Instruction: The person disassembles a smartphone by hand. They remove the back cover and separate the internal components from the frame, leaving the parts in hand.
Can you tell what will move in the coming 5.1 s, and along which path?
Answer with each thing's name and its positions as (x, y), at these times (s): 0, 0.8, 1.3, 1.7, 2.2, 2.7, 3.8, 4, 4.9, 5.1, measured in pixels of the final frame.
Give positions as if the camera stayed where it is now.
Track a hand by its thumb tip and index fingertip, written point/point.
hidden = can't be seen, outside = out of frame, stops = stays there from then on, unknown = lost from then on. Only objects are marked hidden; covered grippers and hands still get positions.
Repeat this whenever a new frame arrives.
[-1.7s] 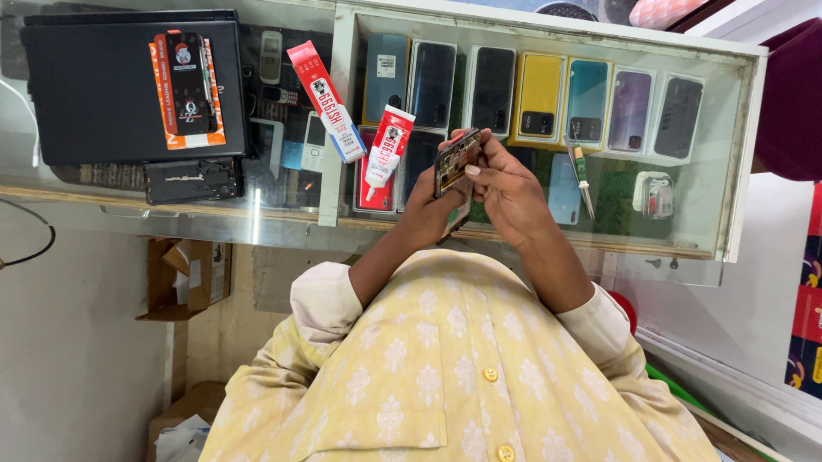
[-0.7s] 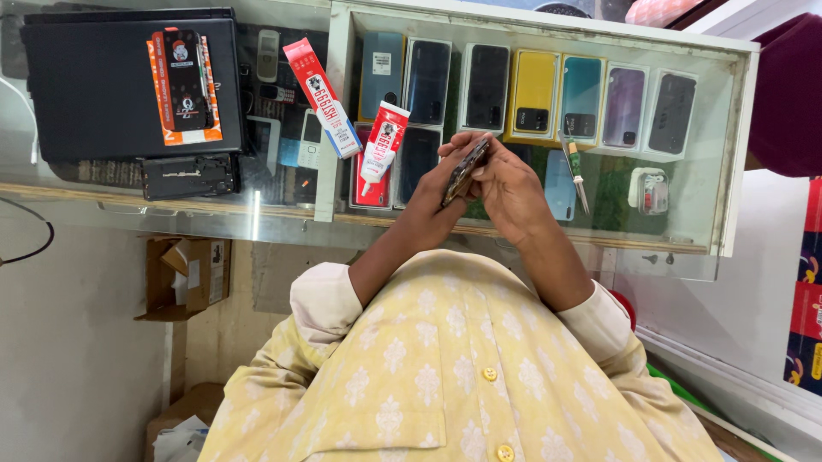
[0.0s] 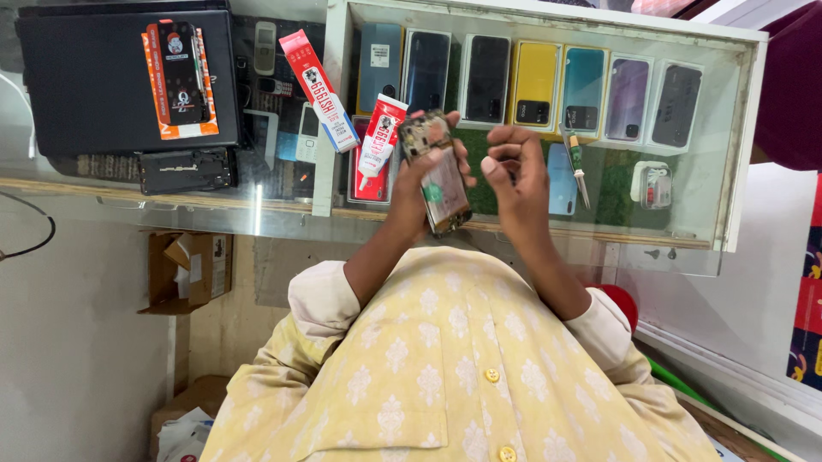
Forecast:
phone mid-frame chassis: (435, 173) (432, 178) (426, 188) (424, 187) (419, 177) (418, 156) (387, 140) (390, 142) (375, 139) (377, 140)
white phone battery: (443, 189) (475, 174) (511, 172) (476, 182) hidden hidden (391, 154) stops
phone motherboard: (424, 133) (418, 140) (416, 152) (408, 152) (405, 150) (416, 132) hidden hidden hidden hidden
left hand: (436, 157)/(453, 122) (391, 142)/(443, 126) (377, 149)/(446, 136) (372, 153)/(436, 132) (366, 160)/(421, 123) (388, 162)/(419, 106) (368, 165)/(392, 103) (365, 166)/(393, 105) (352, 163)/(386, 100) (355, 167)/(385, 102)
right hand: (482, 163)/(491, 135) (506, 168)/(503, 168) (507, 175)/(514, 179) (485, 171)/(488, 168) (422, 173)/(422, 178) (427, 164)/(428, 169) (406, 160)/(407, 162) (406, 160)/(407, 162) (392, 163)/(394, 159) (394, 162)/(397, 160)

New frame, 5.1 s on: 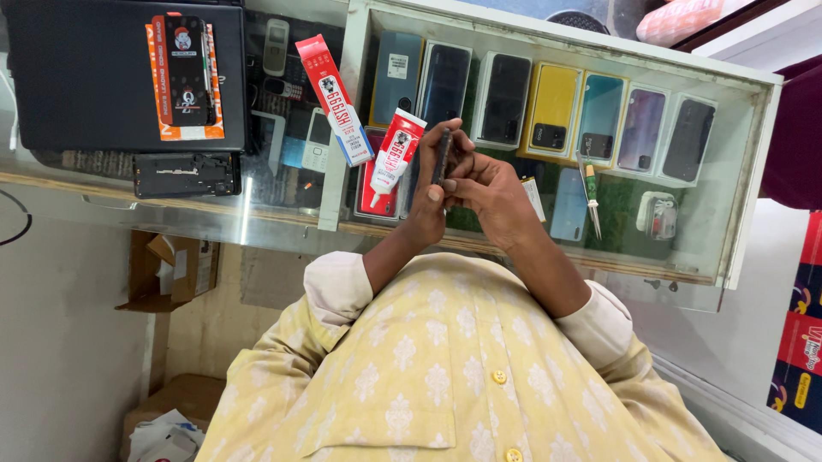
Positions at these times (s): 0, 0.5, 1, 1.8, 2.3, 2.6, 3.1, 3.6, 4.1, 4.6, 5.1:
phone mid-frame chassis: (442, 159) (447, 158) (443, 158) (459, 164) (448, 187) (454, 200) (455, 207) stops
phone motherboard: hidden hidden hidden hidden (439, 148) (455, 164) (461, 172) (468, 172) (457, 167) (457, 169) (464, 168)
left hand: (432, 190)/(454, 122) (434, 182)/(461, 122) (429, 178)/(457, 122) (441, 184)/(467, 130) (405, 135)/(464, 129) (420, 136)/(484, 152) (428, 140)/(486, 168) (435, 141)/(491, 170) (423, 141)/(481, 164) (426, 144)/(483, 164) (436, 153)/(483, 165)
right hand: (452, 181)/(455, 179) (458, 177)/(460, 177) (453, 174)/(455, 172) (465, 173)/(454, 166) (475, 174)/(478, 161) (469, 186)/(473, 137) (470, 189)/(482, 159) (478, 179)/(476, 159) (479, 176)/(492, 158) (475, 184)/(480, 148) (476, 180)/(488, 157)

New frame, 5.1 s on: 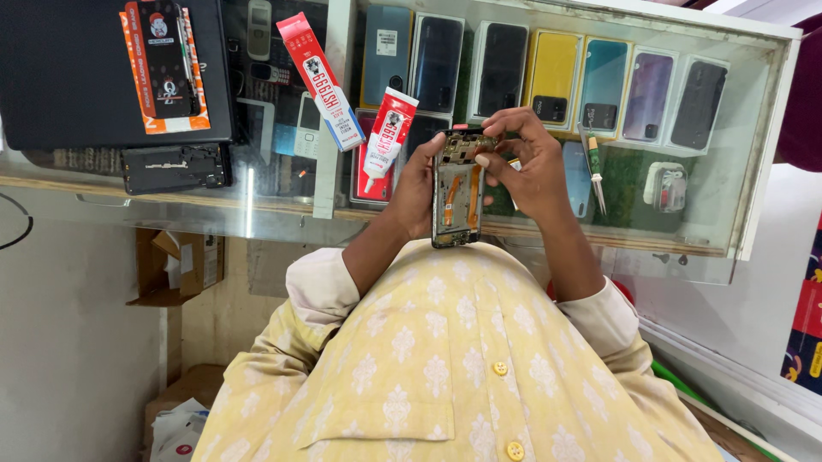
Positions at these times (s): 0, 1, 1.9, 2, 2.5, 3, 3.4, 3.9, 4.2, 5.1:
phone mid-frame chassis: (457, 189) (460, 178) (469, 161) (469, 161) (469, 158) (468, 157) (468, 157) (469, 156) (469, 157) (447, 167)
phone motherboard: (466, 148) (466, 147) hidden hidden hidden hidden hidden hidden hidden (447, 141)
left hand: (436, 133)/(486, 143) (441, 152)/(477, 147) (461, 170)/(487, 136) (463, 172)/(488, 137) (466, 175)/(492, 136) (467, 174)/(491, 135) (468, 173)/(489, 133) (470, 173)/(491, 133) (467, 174)/(491, 136) (423, 158)/(460, 112)
right hand: (478, 159)/(490, 134) (484, 157)/(465, 120) (489, 161)/(461, 128) (490, 161)/(460, 128) (488, 164)/(458, 128) (488, 162)/(458, 128) (489, 162)/(457, 126) (491, 162)/(459, 125) (492, 163)/(457, 124) (471, 152)/(479, 128)

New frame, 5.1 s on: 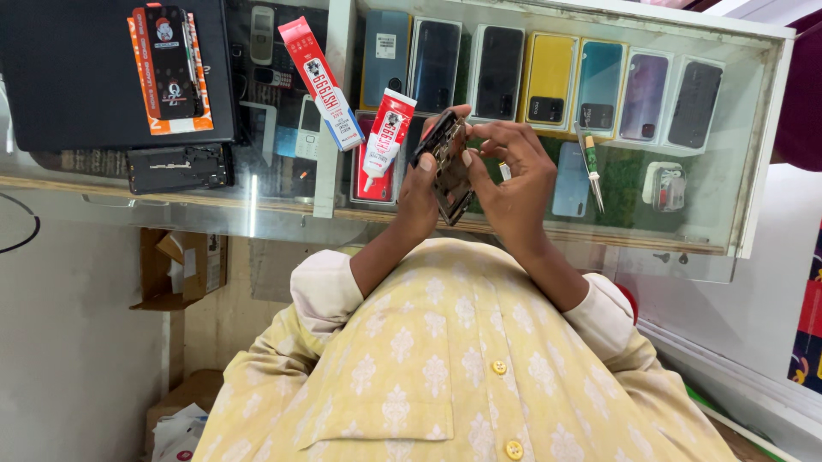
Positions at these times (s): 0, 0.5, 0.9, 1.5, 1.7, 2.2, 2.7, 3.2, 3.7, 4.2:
phone mid-frame chassis: (446, 166) (445, 157) (446, 158) (455, 166) (451, 166) (444, 179) (439, 183) (439, 185) (435, 188) (439, 192)
phone motherboard: (446, 140) (449, 140) (459, 150) (472, 156) (469, 156) (435, 142) (437, 150) (440, 157) (430, 150) (438, 154)
left hand: (422, 156)/(459, 112) (432, 168)/(462, 112) (436, 180)/(464, 115) (458, 194)/(470, 125) (444, 188)/(465, 125) (401, 138)/(456, 118) (437, 151)/(455, 139) (446, 158)/(457, 140) (428, 147)/(445, 143) (402, 130)/(455, 134)
right hand: (470, 151)/(477, 127) (465, 153)/(470, 151) (467, 151)/(464, 155) (480, 155)/(473, 156) (477, 156)/(471, 159) (468, 148)/(472, 141) (466, 156)/(471, 156) (465, 161)/(471, 160) (471, 159)/(471, 147) (459, 155)/(464, 136)

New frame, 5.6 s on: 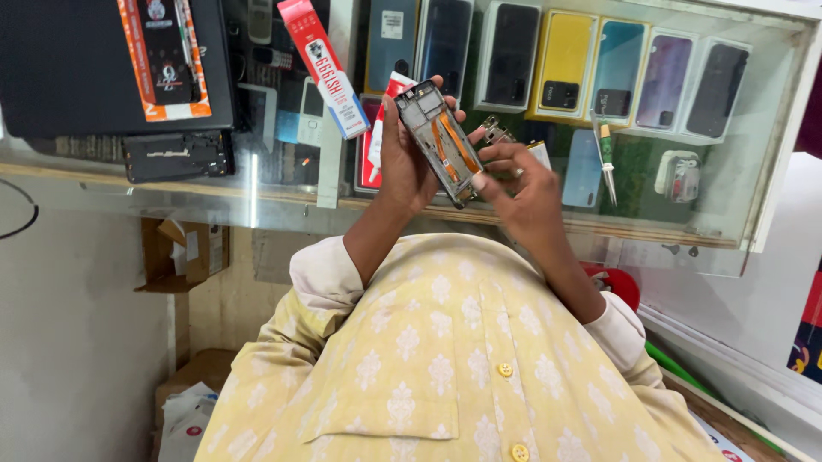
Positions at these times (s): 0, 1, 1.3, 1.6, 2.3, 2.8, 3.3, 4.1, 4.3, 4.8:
phone mid-frame chassis: (439, 142) (454, 137) (459, 139) (462, 139) (464, 138) (469, 134) (469, 127) (481, 118) (487, 113) (518, 110)
left hand: (381, 103)/(436, 81) (451, 136)/(443, 80) (459, 142)/(448, 79) (467, 151)/(448, 78) (469, 155)/(443, 75) (467, 154)/(444, 72) (460, 152)/(440, 73) (452, 138)/(454, 86) (450, 139)/(468, 103) (443, 143)/(448, 92)
right hand: (480, 174)/(487, 156) (476, 194)/(479, 174) (482, 194)/(486, 177) (488, 190)/(489, 175) (492, 188)/(491, 171) (498, 181)/(499, 161) (507, 175)/(519, 129) (515, 164)/(516, 143) (521, 164)/(522, 140) (561, 158)/(546, 135)

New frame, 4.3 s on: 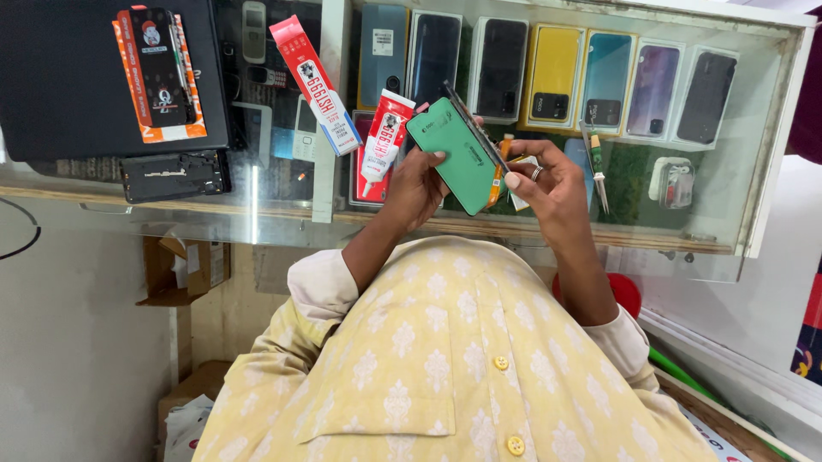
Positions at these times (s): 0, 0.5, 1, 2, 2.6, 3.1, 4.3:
phone mid-frame chassis: (477, 128) (508, 124) (538, 113) (517, 150) (554, 151) (567, 164) (533, 146)
green phone display panel with orange flex cable: (452, 155) (452, 157) (438, 163) (392, 159) (432, 137) (445, 77) (438, 62)
red and white glue tube: (387, 135) (387, 135) (387, 135) (418, 133) (379, 146) stops
left hand: (441, 153)/(459, 117) (434, 158)/(439, 107) (407, 133)/(443, 124) (386, 148)/(378, 130) (417, 112)/(414, 100) (451, 40)/(423, 38) (442, 90)/(467, 78)
right hand: (511, 178)/(513, 153) (551, 170)/(536, 148) (574, 169)/(551, 141) (551, 197)/(531, 173) (586, 204)/(563, 172) (596, 216)/(573, 180) (599, 166)/(537, 158)

